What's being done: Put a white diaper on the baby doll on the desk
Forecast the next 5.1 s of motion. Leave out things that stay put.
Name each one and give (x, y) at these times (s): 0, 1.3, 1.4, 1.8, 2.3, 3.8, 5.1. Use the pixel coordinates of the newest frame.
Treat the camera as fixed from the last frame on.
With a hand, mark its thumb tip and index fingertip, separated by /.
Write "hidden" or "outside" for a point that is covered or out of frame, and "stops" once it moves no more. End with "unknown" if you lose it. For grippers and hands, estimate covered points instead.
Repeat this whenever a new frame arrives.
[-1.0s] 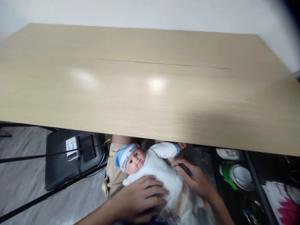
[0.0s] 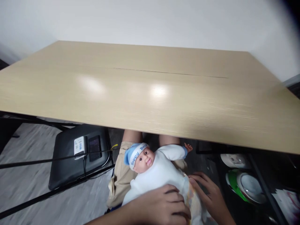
baby doll in white outfit: (164, 187) (161, 187) (160, 187) (160, 186) (160, 191) (141, 199) (128, 223)
white diaper: (195, 203) (193, 193) (192, 194) (192, 202) (195, 218) outside (183, 178)
right hand: (191, 181)/(188, 179) (190, 171)/(188, 166) (188, 173)/(185, 167) (179, 176)/(177, 174) (190, 193)/(195, 202) (202, 212)/(201, 200) (196, 179)/(192, 171)

